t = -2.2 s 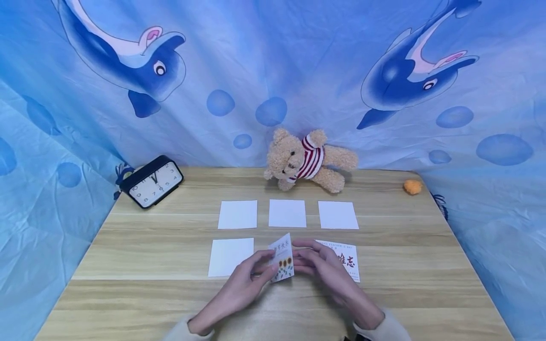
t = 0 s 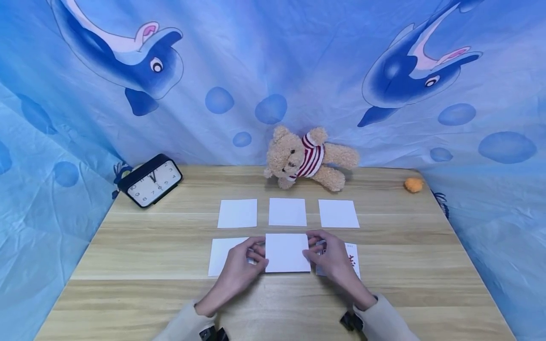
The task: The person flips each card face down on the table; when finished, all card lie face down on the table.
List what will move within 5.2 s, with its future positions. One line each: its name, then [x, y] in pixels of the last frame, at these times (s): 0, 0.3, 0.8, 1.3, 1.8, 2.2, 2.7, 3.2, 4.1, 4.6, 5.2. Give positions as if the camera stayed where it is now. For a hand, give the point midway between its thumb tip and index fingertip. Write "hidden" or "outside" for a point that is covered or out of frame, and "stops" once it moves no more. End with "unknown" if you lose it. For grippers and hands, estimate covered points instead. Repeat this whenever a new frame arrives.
left hand: [261, 254] [261, 253] [262, 253] [262, 252] [265, 254] [285, 256] [304, 259] [317, 263] [323, 267] [325, 269] [330, 267]
right hand: [302, 245] [299, 247] [297, 249] [297, 247] [307, 242] [326, 239] [348, 246] [356, 252] [355, 258] [360, 255] [361, 242]

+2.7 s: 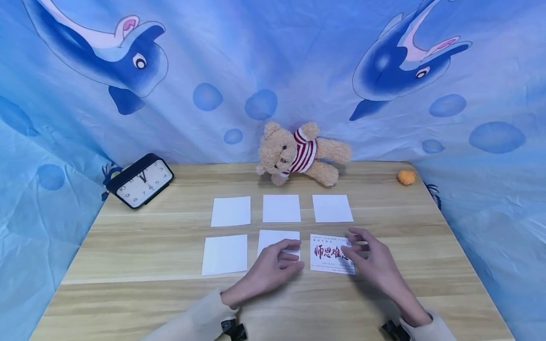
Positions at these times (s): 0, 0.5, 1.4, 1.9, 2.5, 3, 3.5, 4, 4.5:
left hand: [297, 256] [311, 259] [317, 262] [319, 264] [324, 262] [333, 261] [325, 257] [314, 245] [313, 243]
right hand: [342, 241] [350, 247] [349, 253] [354, 250] [354, 237] [334, 249] [333, 247] [340, 246] [350, 245]

